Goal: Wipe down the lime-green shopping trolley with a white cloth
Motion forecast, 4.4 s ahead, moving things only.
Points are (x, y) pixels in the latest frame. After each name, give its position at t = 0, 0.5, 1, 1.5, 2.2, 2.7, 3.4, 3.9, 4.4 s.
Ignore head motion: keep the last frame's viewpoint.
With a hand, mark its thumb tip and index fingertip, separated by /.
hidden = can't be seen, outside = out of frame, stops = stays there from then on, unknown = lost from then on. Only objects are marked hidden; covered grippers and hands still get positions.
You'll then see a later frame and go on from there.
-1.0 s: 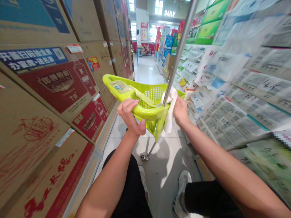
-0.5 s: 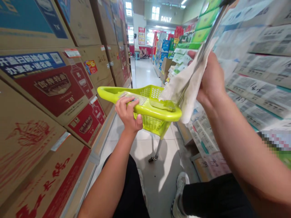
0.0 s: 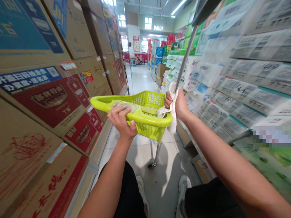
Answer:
lime-green shopping trolley: (142, 115) (147, 113) (149, 113) (147, 113) (154, 114) (156, 111) (157, 110) (159, 110) (159, 108)
white cloth: (171, 109) (181, 101) (177, 103) (174, 104) (188, 109) (182, 105) (194, 98) (176, 102) (189, 91)
left hand: (133, 122)/(130, 110) (139, 121)/(135, 109) (140, 118)/(136, 107) (139, 117)/(134, 106) (162, 117)/(154, 107) (140, 104)/(139, 94) (147, 101)/(146, 105) (148, 100)/(147, 105) (150, 101)/(149, 104)
right hand: (173, 86)/(171, 99) (188, 64)/(184, 79) unknown

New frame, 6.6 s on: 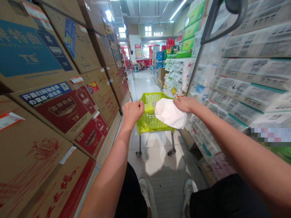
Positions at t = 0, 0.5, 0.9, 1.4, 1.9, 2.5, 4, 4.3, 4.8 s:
lime-green shopping trolley: (154, 114) (156, 114) (158, 114) (162, 115) (166, 116) stops
white cloth: (172, 112) (176, 112) (177, 113) (177, 115) (177, 112) (183, 118) (187, 120) (185, 115) (183, 120)
left hand: (141, 102)/(139, 107) (141, 102)/(138, 106) (141, 103)/(138, 108) (149, 108)/(147, 110) (157, 109)/(154, 110) (162, 112)/(160, 114) (160, 110)/(158, 112) (157, 109)/(154, 110) (160, 111)/(157, 114)

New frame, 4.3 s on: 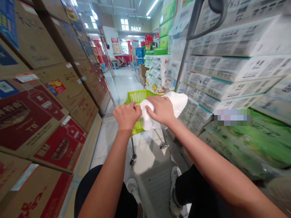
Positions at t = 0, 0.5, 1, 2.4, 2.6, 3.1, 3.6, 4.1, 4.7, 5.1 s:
lime-green shopping trolley: (145, 113) (144, 113) (143, 114) (144, 112) (142, 115) (139, 118) (135, 118) (137, 117) (138, 118) (142, 117)
white cloth: (161, 109) (162, 113) (158, 112) (166, 113) (168, 110) (157, 117) (163, 119) (168, 102) (172, 111) (159, 117)
left hand: (134, 106)/(132, 107) (137, 107)/(135, 111) (132, 106)/(131, 110) (131, 112)/(133, 105) (136, 116)/(137, 111) (144, 118)/(143, 113) (146, 121)/(144, 112) (131, 121)/(126, 109) (133, 120)/(131, 115) (134, 120)/(134, 116)
right hand: (146, 105)/(147, 100) (141, 101)/(146, 100) (140, 104)/(144, 104) (152, 105)/(158, 107) (154, 96)/(160, 102) (153, 91)/(157, 102) (159, 124)/(163, 116) (165, 111)/(165, 109) (163, 103)/(170, 108) (140, 115)/(144, 108)

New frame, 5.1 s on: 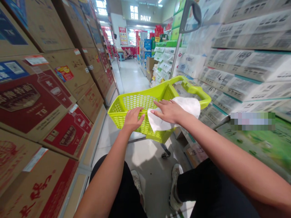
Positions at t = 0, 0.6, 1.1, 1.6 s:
lime-green shopping trolley: (152, 113) (156, 112) (158, 112) (159, 112)
white cloth: (173, 114) (170, 120) (184, 114) (170, 121)
left hand: (144, 115)/(144, 111) (152, 115)/(151, 106) (146, 116)/(141, 121) (147, 116)/(141, 122)
right hand: (153, 110)/(156, 103) (151, 114)/(155, 117) (176, 106)/(182, 109) (163, 112)/(168, 116)

